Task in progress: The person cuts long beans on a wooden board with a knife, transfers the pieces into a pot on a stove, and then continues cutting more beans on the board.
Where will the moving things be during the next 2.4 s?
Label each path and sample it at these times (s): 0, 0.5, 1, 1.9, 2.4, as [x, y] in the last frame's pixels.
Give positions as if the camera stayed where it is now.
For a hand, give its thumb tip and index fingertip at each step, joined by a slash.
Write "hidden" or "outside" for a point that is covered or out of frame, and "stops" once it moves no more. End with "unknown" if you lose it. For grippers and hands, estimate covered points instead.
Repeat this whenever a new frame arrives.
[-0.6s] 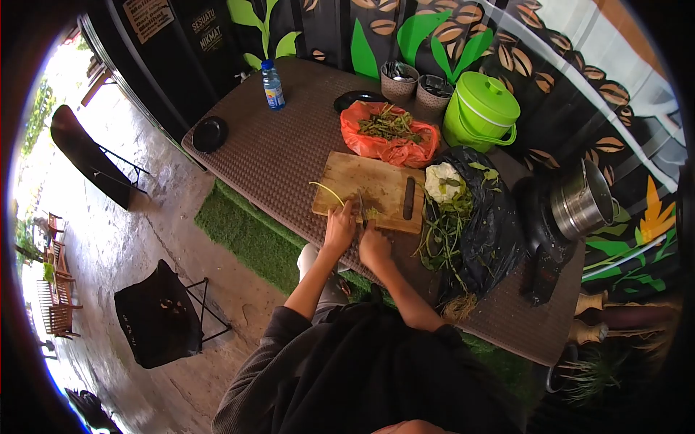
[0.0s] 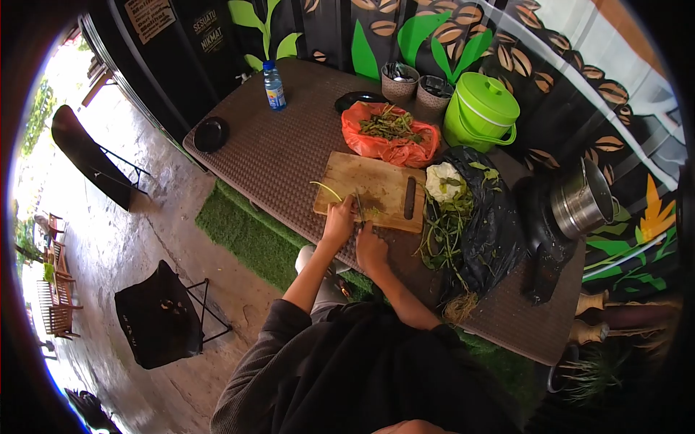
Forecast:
right hand: [360, 229]/[368, 226] [367, 226]/[379, 216] [366, 221]/[377, 212] [362, 220]/[370, 219] [358, 223]/[368, 215]

